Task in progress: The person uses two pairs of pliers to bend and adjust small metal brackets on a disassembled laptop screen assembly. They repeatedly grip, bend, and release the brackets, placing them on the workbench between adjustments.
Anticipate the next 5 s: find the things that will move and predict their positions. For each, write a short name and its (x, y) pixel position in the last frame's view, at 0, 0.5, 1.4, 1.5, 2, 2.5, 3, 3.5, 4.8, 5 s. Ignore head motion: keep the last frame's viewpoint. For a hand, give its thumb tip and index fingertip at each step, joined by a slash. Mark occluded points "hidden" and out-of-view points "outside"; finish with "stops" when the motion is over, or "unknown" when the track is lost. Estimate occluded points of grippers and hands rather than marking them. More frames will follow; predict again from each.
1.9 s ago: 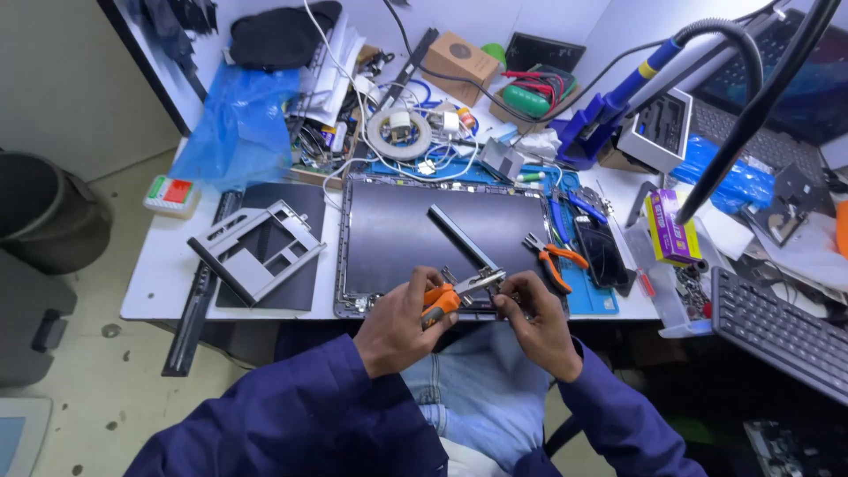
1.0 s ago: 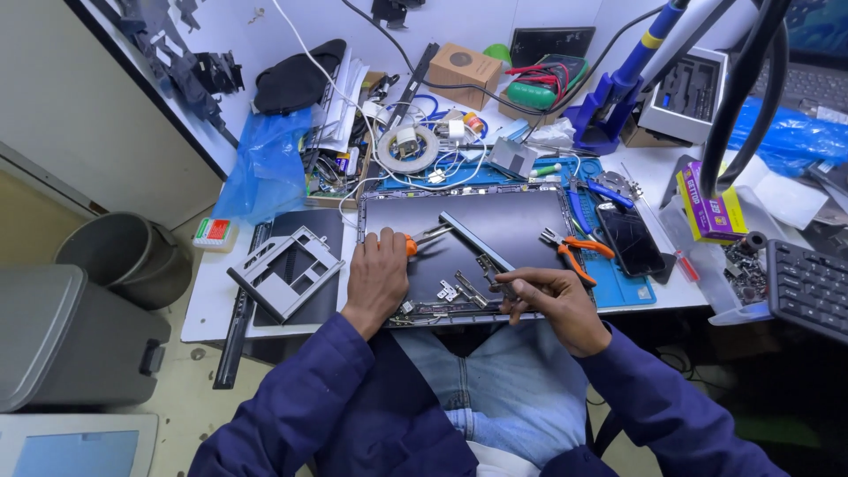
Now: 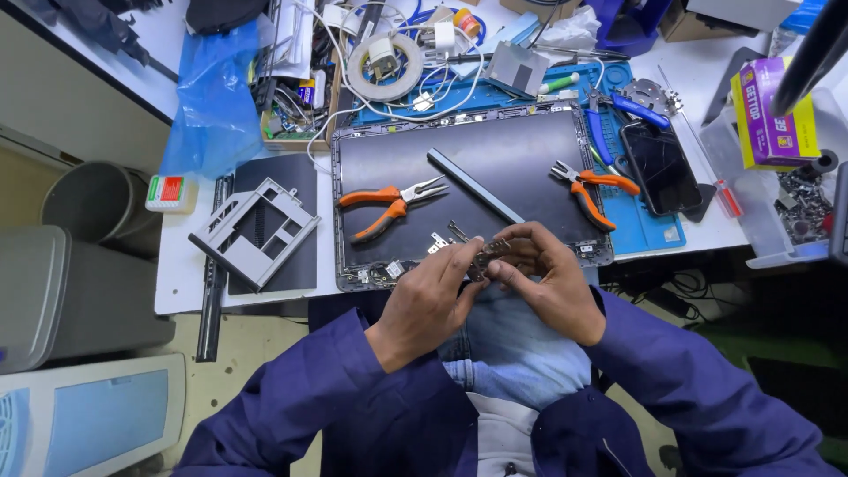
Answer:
metal hinge bracket: (490, 253) (501, 261) (499, 268) (498, 267) (478, 284) (473, 287) (475, 287) (471, 285) (466, 297) (524, 248)
left hand: (484, 280)/(483, 237) (477, 275)/(492, 250) (460, 265)/(477, 258) (464, 266)/(478, 260) (468, 270)/(478, 255) (464, 271)/(465, 259) (463, 277)/(469, 269) (459, 270)/(463, 276) (440, 274)/(450, 282) (426, 264)/(422, 246)
right hand: (491, 266)/(492, 238) (494, 261)/(483, 248) (482, 278)/(479, 286) (481, 282)/(478, 288) (489, 282)/(482, 268) (494, 291)/(485, 267) (502, 285)/(497, 288) (502, 290)/(489, 274) (467, 292)/(472, 288) (524, 255)/(536, 255)

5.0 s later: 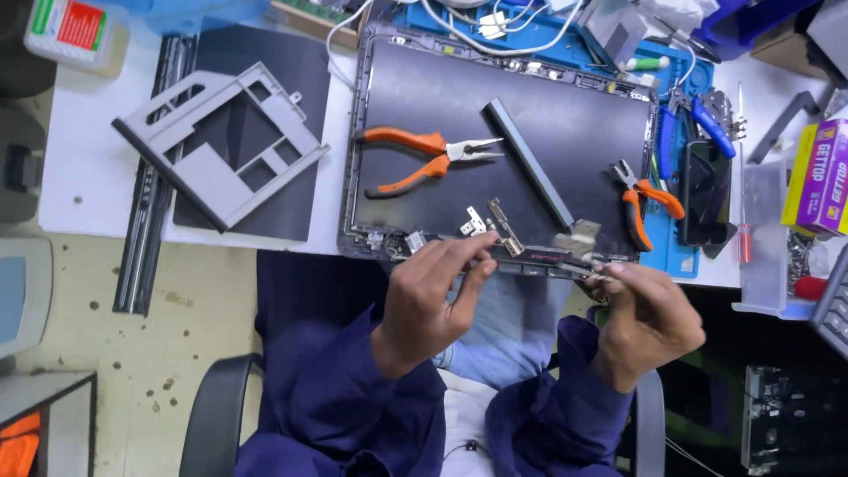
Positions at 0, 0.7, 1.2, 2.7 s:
orange long-nose pliers: (436, 155) (436, 155) (436, 155) (512, 312)
metal hinge bracket: (579, 252) (586, 151) stops
metal hinge bracket: (493, 227) (493, 227) (531, 235) (591, 326)
left hand: (494, 258)/(498, 236) (488, 246)/(498, 232) (477, 251)/(489, 237) (525, 331)/(526, 328)
right hand: (596, 268)/(604, 269) (560, 198)/(571, 185) (518, 226)/(532, 207) (623, 349)/(656, 361)

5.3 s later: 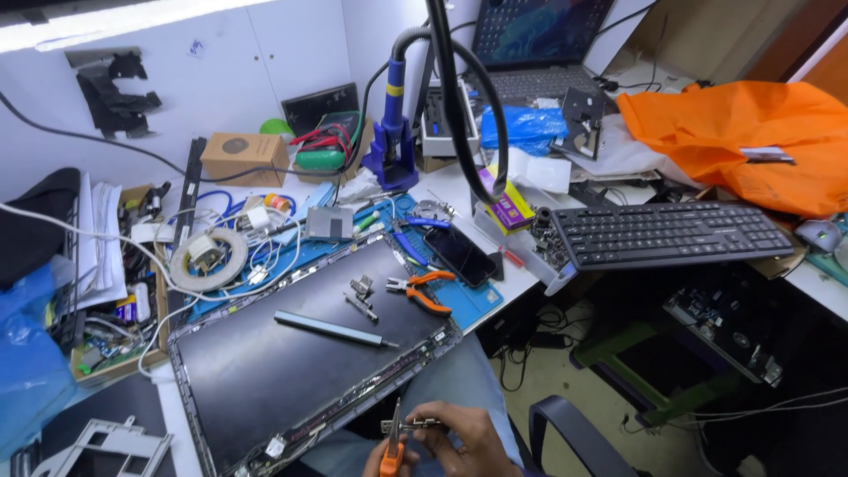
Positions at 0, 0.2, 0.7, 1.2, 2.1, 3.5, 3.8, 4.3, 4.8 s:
orange long-nose pliers: (392, 453) (395, 454) (359, 464) (350, 459) (321, 458) (344, 468) (343, 470) (337, 470) (330, 472)
orange combination pliers: (416, 288) (416, 288) (416, 288) (417, 285) (430, 413) (435, 430) (435, 430) (424, 430) (417, 429)
metal hinge bracket: (413, 424) (416, 420) (387, 424) (378, 415) (353, 412) (381, 430) (380, 431) (372, 431) (367, 430)
left hand: (407, 464)/(400, 436) (407, 467)/(411, 450) (385, 462)/(373, 469) (373, 457)/(364, 465) (344, 453)/(335, 461) (357, 466)/(345, 465) (359, 465)/(345, 466) (353, 467)/(339, 467) (351, 466)/(334, 472)
right hand: (417, 429)/(409, 420) (418, 426)/(407, 415) (411, 421)/(402, 386) (406, 308)/(410, 280) (411, 443)/(424, 405) (417, 440)/(429, 433) (417, 440)/(428, 434) (403, 439)/(434, 439) (419, 433)/(424, 429)

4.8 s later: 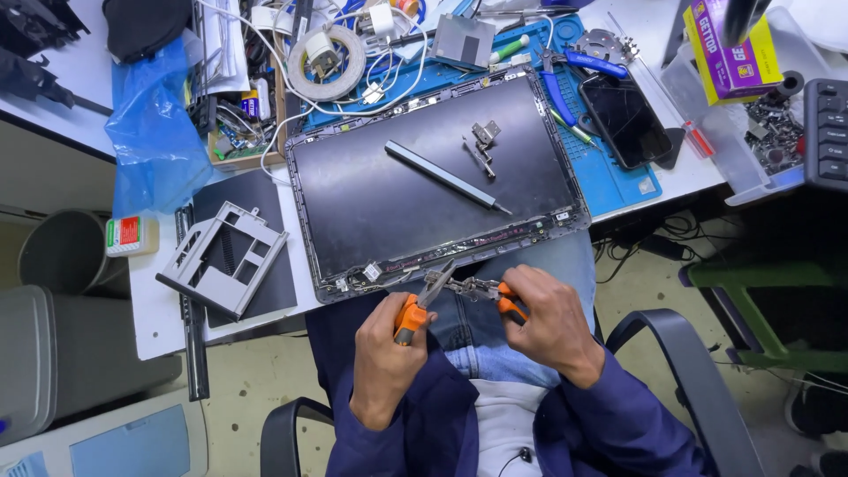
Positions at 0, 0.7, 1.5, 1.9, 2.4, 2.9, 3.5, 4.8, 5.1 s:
orange combination pliers: (505, 297) (509, 307) (512, 307) (515, 300) (507, 313) (513, 311) (515, 311) (515, 324) (514, 322)
metal hinge bracket: (457, 284) (459, 293) (460, 292) (462, 290) (459, 297) (457, 299) (458, 297) (455, 306) (456, 308)
right hand: (508, 303)/(515, 303) (494, 318)/(511, 321) (494, 314)/(515, 323) (515, 297)/(520, 288) (495, 325)/(494, 317) (500, 323)/(503, 318) (509, 315)/(508, 307) (503, 333)/(501, 313) (502, 332)/(498, 315)

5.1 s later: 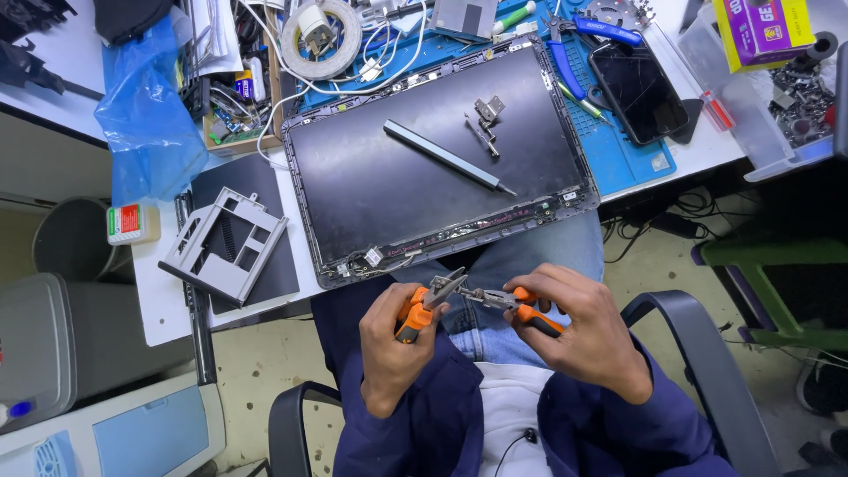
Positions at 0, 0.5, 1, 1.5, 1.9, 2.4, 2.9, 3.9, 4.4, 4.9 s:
right hand: (510, 314)/(506, 296) (510, 313)/(510, 305) (519, 300)/(514, 281) (507, 311)/(506, 295) (507, 310)/(507, 297) (506, 311)/(507, 304) (518, 290)/(520, 274) (513, 310)/(507, 304) (508, 297)/(515, 282) (502, 318)/(503, 302)

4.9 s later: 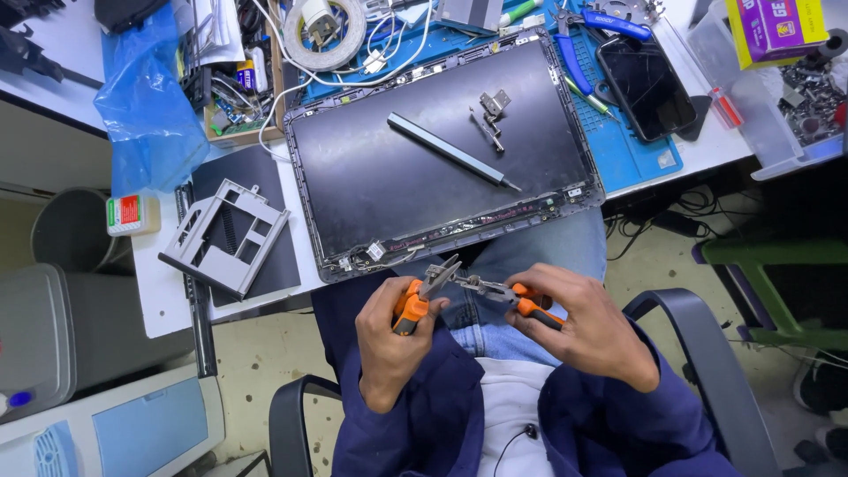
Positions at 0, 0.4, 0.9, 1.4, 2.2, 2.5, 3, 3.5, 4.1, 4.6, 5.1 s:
orange long-nose pliers: (417, 301) (420, 302) (422, 302) (421, 298) (427, 295) (429, 298) (392, 291) (377, 295) (402, 290) (401, 292) (335, 185)
orange combination pliers: (521, 298) (521, 295) (521, 296) (521, 292) (530, 292) (528, 291) (563, 220) (545, 127) (538, 134) stops
metal hinge bracket: (460, 280) (463, 281) (464, 284) (464, 276) (460, 272) (465, 275) (428, 259) (406, 258) (447, 256) (489, 272) (525, 266)
left hand: (446, 297)/(424, 294) (448, 299)/(426, 293) (450, 300)/(427, 293) (451, 297)/(428, 292) (464, 303)/(443, 303) (462, 303)/(440, 303) (418, 287)/(411, 296) (393, 294)/(395, 301) (419, 295)/(419, 295) (411, 300)/(405, 264) (346, 200)/(318, 176)
right hand: (506, 313)/(507, 297) (503, 313)/(506, 297) (504, 314)/(504, 300) (515, 292)/(519, 278) (521, 300)/(520, 268) (516, 300)/(521, 267) (541, 235)/(568, 207) (542, 141)/(551, 117) (483, 272)/(470, 219) (518, 278)/(506, 267) (548, 264)/(544, 258)

